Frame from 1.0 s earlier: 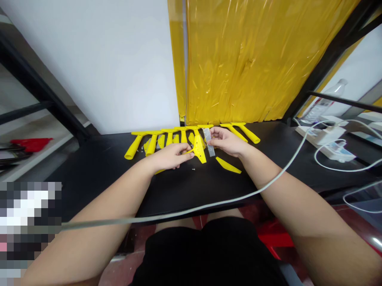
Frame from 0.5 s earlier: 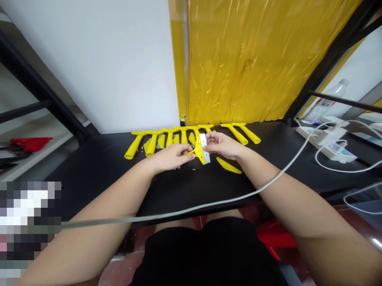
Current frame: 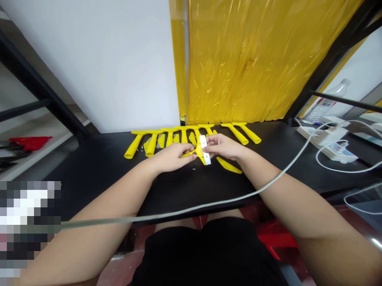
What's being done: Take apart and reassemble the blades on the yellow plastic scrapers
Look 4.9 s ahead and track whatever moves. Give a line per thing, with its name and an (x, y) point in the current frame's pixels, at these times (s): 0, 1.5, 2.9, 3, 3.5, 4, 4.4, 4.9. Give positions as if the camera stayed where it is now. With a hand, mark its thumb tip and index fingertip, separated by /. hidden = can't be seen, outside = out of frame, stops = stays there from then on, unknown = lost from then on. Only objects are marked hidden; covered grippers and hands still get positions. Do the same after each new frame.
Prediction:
yellow blade clamp plate: (229, 166) (228, 162) (206, 146) (205, 146) (203, 149) (202, 149) (202, 149) (202, 153)
left hand: (198, 156)/(192, 159) (192, 156)/(200, 151) (193, 155)/(201, 150) (193, 156)/(201, 151) (194, 157)/(199, 150) (193, 157)/(197, 152) stops
right hand: (200, 153)/(202, 148) (226, 165)/(221, 159) (204, 148)/(208, 140) (202, 148)/(208, 141) (201, 157)/(206, 148) (207, 154)/(212, 150) (222, 165)/(220, 164) (203, 145)/(204, 145)

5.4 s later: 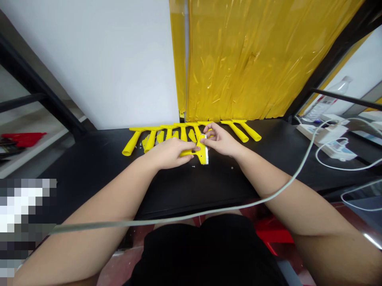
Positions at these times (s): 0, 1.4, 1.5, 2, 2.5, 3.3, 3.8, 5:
yellow plastic scraper handle: (187, 153) (187, 150) (187, 150) (187, 149) (182, 144) (181, 141) (185, 144) (170, 146)
metal scraper blade: (207, 152) (206, 148) (206, 146) (205, 143) (199, 139) (199, 134) (203, 137) (194, 118)
yellow blade clamp plate: (202, 152) (201, 149) (201, 146) (200, 144) (195, 139) (195, 136) (199, 139) (191, 125)
left hand: (192, 157)/(197, 153) (193, 154)/(196, 150) (193, 153)/(196, 148) (193, 153)/(196, 147) (187, 147)/(191, 144) (186, 144)/(191, 138) (190, 147)/(199, 145) (182, 132)/(182, 126)
right hand: (199, 143)/(205, 133) (201, 154)/(204, 149) (200, 155)/(206, 143) (199, 155)/(200, 143) (200, 152)/(206, 155) (210, 149)/(211, 147) (211, 144)/(213, 142) (204, 137)/(206, 137)

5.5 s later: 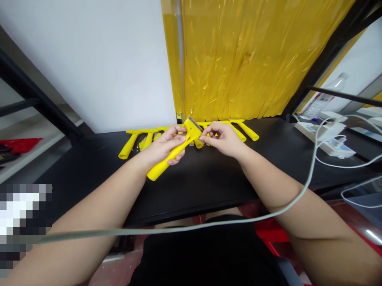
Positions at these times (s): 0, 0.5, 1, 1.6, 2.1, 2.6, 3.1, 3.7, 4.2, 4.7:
metal scraper blade: (196, 125) (196, 129) (192, 126) (184, 121) stops
yellow blade clamp plate: (193, 130) (192, 133) (188, 130) (181, 125) stops
small screwdriver: hidden (239, 149) (238, 149) (210, 132) (208, 131) stops
left hand: (188, 138)/(184, 134) (190, 146)/(184, 136) (187, 142)/(180, 132) (182, 136)/(174, 127) (182, 136)/(175, 127) (182, 136)/(175, 128) (182, 137)/(175, 128) stops
right hand: (198, 139)/(203, 139) (213, 137)/(221, 135) (232, 147)/(236, 147) (210, 136)/(216, 132) (208, 137)/(215, 132) (205, 135)/(213, 132) (205, 137)/(211, 135) (206, 131)/(211, 139) stops

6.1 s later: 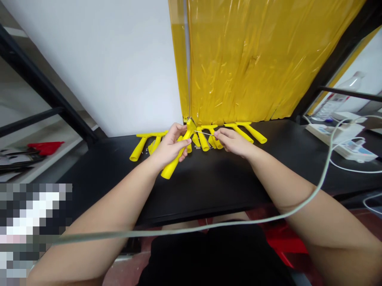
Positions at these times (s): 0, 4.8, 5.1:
yellow plastic scraper handle: (178, 154) (192, 162) (191, 162)
metal scraper blade: (194, 124) (215, 155) (213, 154)
yellow blade clamp plate: (191, 127) (211, 157) (210, 157)
small screwdriver: (213, 134) hidden (260, 158)
left hand: (193, 140)/(185, 133) (198, 168)/(208, 162) (198, 167)/(208, 161)

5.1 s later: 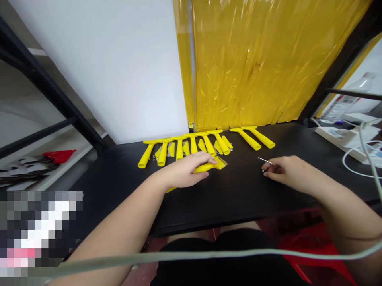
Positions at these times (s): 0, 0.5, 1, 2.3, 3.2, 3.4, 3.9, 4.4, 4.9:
yellow plastic scraper handle: (199, 168) (197, 167) (190, 167) (189, 170) (183, 160) stops
metal scraper blade: (222, 160) (219, 156) (210, 140) (210, 142) (192, 130) stops
yellow blade clamp plate: (218, 163) (215, 159) (206, 143) (207, 146) (190, 135) stops
small screwdriver: (270, 163) (258, 165) (234, 138) (219, 142) (212, 139) stops
left hand: (207, 174)/(216, 167) (207, 172)/(214, 162) (205, 156)/(199, 147) (207, 161)/(203, 150) (194, 146)/(187, 138) (195, 146)/(189, 138) (195, 148)/(191, 140) (195, 148)/(191, 141) (192, 146)/(189, 139)
right hand: (267, 173)/(263, 173) (260, 172)/(259, 175) (228, 144)/(230, 143) (206, 153)/(213, 145) (212, 145)/(208, 142) (212, 145)/(208, 142) (211, 138)/(215, 146) (212, 141)/(217, 141) (212, 142)/(218, 139)

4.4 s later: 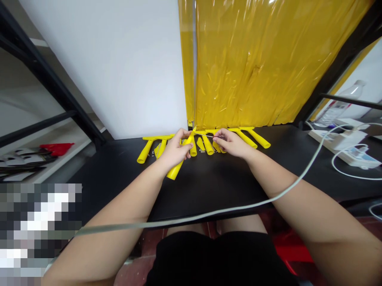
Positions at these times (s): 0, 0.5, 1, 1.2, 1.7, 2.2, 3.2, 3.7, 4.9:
yellow plastic scraper handle: (181, 157) (180, 155) (179, 155) (179, 156) (180, 156) (180, 157) (176, 151) (175, 149) (229, 137)
metal scraper blade: (195, 127) (193, 126) (191, 126) (192, 126) (192, 126) (192, 126) (182, 125) (178, 124) (215, 128)
yellow blade clamp plate: (193, 133) (191, 131) (189, 130) (190, 131) (191, 131) (190, 131) (181, 129) (177, 128) (217, 130)
small screwdriver: (212, 137) (212, 136) (211, 136) (212, 136) (212, 136) (211, 137) (208, 136) (202, 167) (205, 168)
right hand: (211, 140)/(215, 139) (211, 140)/(216, 138) (211, 138)/(215, 137) (213, 132)/(217, 142) (213, 133)/(216, 143) (211, 136)/(216, 142) (207, 134)/(214, 144) (206, 172)/(210, 170) (230, 140)/(232, 143)

